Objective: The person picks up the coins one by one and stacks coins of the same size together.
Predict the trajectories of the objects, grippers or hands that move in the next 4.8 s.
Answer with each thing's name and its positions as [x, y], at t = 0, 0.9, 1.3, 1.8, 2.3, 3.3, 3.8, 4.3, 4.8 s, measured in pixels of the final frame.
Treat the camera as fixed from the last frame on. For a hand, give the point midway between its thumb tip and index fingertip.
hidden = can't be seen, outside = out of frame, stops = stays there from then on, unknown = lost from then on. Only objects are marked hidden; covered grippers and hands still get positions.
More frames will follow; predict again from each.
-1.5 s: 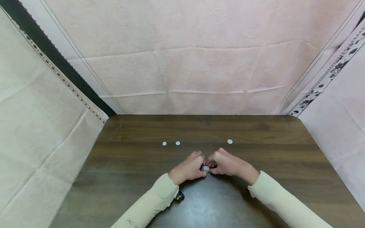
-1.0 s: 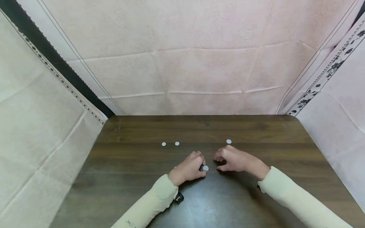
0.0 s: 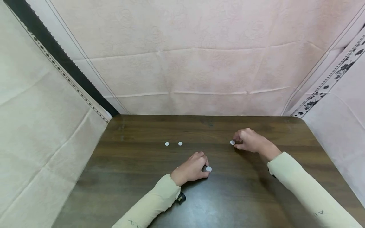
medium silver coin: [233, 142] [231, 141] [231, 140] [228, 148] [223, 156] [214, 168] [212, 169] stops
right hand: [234, 144] [233, 142] [230, 142] [227, 149] [222, 158] [214, 170] [212, 171] stops

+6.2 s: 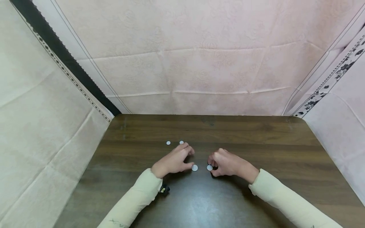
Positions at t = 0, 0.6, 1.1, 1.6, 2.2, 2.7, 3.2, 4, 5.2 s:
small silver coin: [168, 143] [168, 143] [168, 143] [168, 143] [167, 144] [166, 149] [165, 155] [165, 166] [166, 167]
left hand: [192, 159] [169, 147] [166, 144] [167, 143] [166, 145] [164, 150] [163, 157] [163, 168] [165, 169]

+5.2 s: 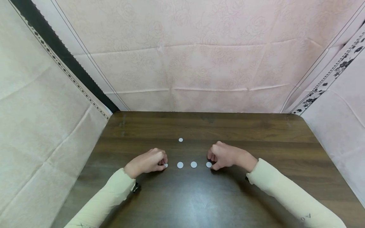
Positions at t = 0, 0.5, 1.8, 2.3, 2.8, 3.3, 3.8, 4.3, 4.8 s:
small silver coin: [181, 140] [181, 140] [180, 140] [181, 140] [181, 142] [182, 148] [175, 157] [169, 163] [167, 164]
right hand: [209, 163] [197, 150] [181, 140] [181, 142] [181, 143] [181, 150] [175, 159] [169, 166] [168, 167]

